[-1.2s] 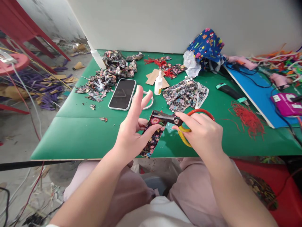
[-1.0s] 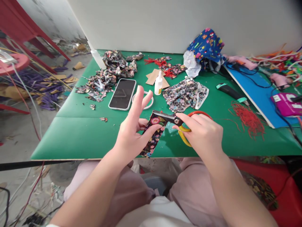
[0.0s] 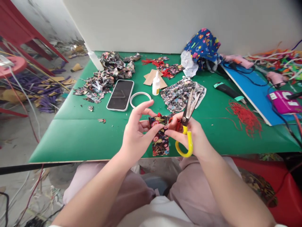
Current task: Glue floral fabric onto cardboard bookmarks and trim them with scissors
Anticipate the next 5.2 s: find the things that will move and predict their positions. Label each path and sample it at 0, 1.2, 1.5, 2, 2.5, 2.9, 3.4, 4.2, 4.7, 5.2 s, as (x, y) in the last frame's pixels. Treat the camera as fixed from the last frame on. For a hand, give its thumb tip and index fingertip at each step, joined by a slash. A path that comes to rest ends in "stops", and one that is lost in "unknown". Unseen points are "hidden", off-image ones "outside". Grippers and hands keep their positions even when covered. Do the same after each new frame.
black floral fabric bookmark: (160, 135) (143, 111) (140, 109) (138, 111) (139, 109) (139, 109) (141, 109) stops
left hand: (164, 127)/(153, 103) (131, 104)/(139, 102) (143, 109)/(139, 104) (152, 117)/(144, 114) (149, 115)/(142, 114) (150, 116)/(144, 113) (153, 117)/(147, 115) stops
right hand: (165, 132)/(173, 125) (169, 130)/(175, 115) (169, 129)/(175, 112) (178, 122)/(179, 107) (182, 120)/(179, 107) (181, 121)/(179, 108) (177, 123)/(177, 108) (178, 122)/(176, 110) stops

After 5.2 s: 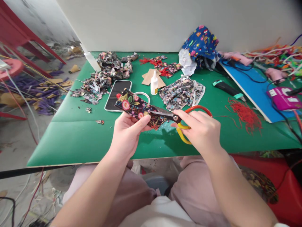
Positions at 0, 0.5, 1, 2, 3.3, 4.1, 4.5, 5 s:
red and yellow handled scissors: (179, 119) (183, 118) (180, 118) (177, 119) (177, 120) (176, 121) (176, 121) (188, 116)
black floral fabric bookmark: (140, 110) (141, 110) (139, 109) (144, 112) (145, 113) (148, 116) (149, 116) (147, 114)
left hand: (150, 116)/(145, 114) (151, 116)/(146, 114) (151, 118)/(145, 115) (153, 118)/(149, 114) (153, 119)/(151, 116) stops
right hand: (177, 122)/(175, 112) (176, 122)/(178, 112) (173, 125)/(176, 109) (178, 123)/(174, 111) (171, 125)/(172, 112) (177, 124)/(171, 113) (178, 123)/(172, 114) (171, 125)/(180, 107)

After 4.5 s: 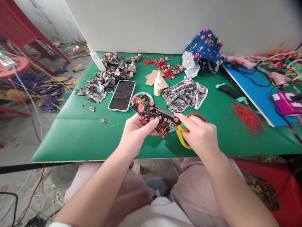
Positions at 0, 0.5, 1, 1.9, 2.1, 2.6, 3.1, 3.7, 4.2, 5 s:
red and yellow handled scissors: (179, 122) (191, 118) (179, 123) (179, 122) (179, 122) (191, 118) (192, 118) (207, 110) (203, 112) (189, 122)
black floral fabric bookmark: (152, 117) (151, 114) (153, 116) (155, 117) (155, 117) (154, 116) (169, 133) (168, 137) (171, 122) (133, 112)
left hand: (160, 120)/(156, 116) (159, 120)/(155, 116) (161, 121)/(157, 118) (162, 122)/(158, 118) (162, 122)/(158, 118) (160, 121)/(157, 118) (176, 137)/(177, 131) (172, 137)/(174, 124) (169, 129)/(166, 107) (130, 109)/(140, 100)
right hand: (180, 124)/(175, 115) (174, 126)/(184, 108) (176, 126)/(175, 114) (182, 125)/(175, 115) (183, 125)/(176, 116) (177, 122)/(181, 115) (174, 128)/(181, 118) (190, 116)/(194, 110) (185, 113)/(191, 113) (173, 131)/(182, 118)

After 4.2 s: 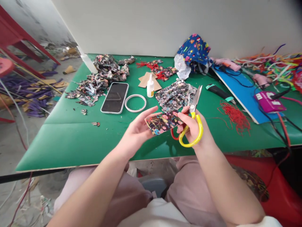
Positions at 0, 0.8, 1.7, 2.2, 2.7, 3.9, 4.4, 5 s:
red and yellow handled scissors: (193, 112) (180, 122) (171, 133) (170, 135) (170, 136) (170, 136) (170, 136) (191, 122)
black floral fabric bookmark: (163, 122) (124, 114) (132, 120) (133, 122) (134, 122) (135, 122) (135, 121) (133, 117)
left hand: (161, 130)/(158, 109) (121, 111)/(132, 102) (139, 130)/(141, 108) (145, 133)/(142, 111) (146, 136)/(144, 112) (144, 134)/(144, 112) (142, 134)/(146, 112) (139, 124)/(139, 104)
right hand: (177, 113)/(182, 113) (166, 131)/(174, 119) (162, 142)/(164, 126) (161, 146)/(164, 129) (160, 148)/(163, 130) (160, 145)/(165, 131) (161, 143)/(165, 131) (171, 130)/(179, 122)

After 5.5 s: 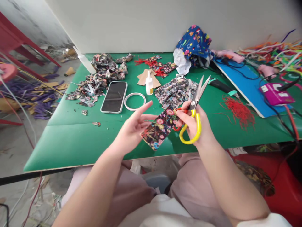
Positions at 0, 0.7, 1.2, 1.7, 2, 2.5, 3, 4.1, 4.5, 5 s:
red and yellow handled scissors: (193, 108) (173, 118) (166, 121) stops
black floral fabric bookmark: (160, 128) (133, 108) (125, 106) (127, 107) (127, 107) (128, 107) (136, 110) (139, 111) stops
left hand: (156, 126)/(153, 106) (137, 109)/(136, 105) (131, 110)/(127, 106) (133, 111)/(130, 106) (132, 110)/(129, 107) (134, 111)/(131, 106) (141, 114)/(138, 104) (143, 114)/(141, 108) (143, 115)/(142, 109) (144, 115)/(143, 109)
right hand: (175, 112)/(182, 110) (161, 131)/(167, 113) (163, 125)/(165, 116) (164, 124)/(166, 117) (164, 124)/(166, 117) (164, 124)/(166, 117) (163, 125)/(166, 117) (155, 139)/(165, 116) (162, 128)/(165, 116) (166, 125)/(166, 116)

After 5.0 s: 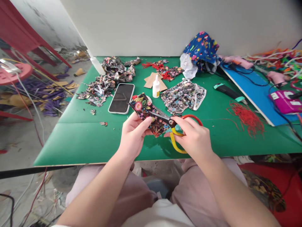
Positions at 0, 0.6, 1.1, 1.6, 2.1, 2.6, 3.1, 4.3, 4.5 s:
red and yellow handled scissors: (173, 124) (176, 124) (174, 126) (174, 125) (174, 124) (180, 123) (176, 115) (171, 122) (170, 123)
right hand: (172, 128)/(173, 119) (172, 126)/(175, 120) (162, 140)/(170, 119) (168, 129)/(173, 118) (171, 128)/(173, 119) (168, 130)/(174, 116) (177, 127)/(177, 109) (171, 130)/(169, 114) (170, 130)/(170, 114)

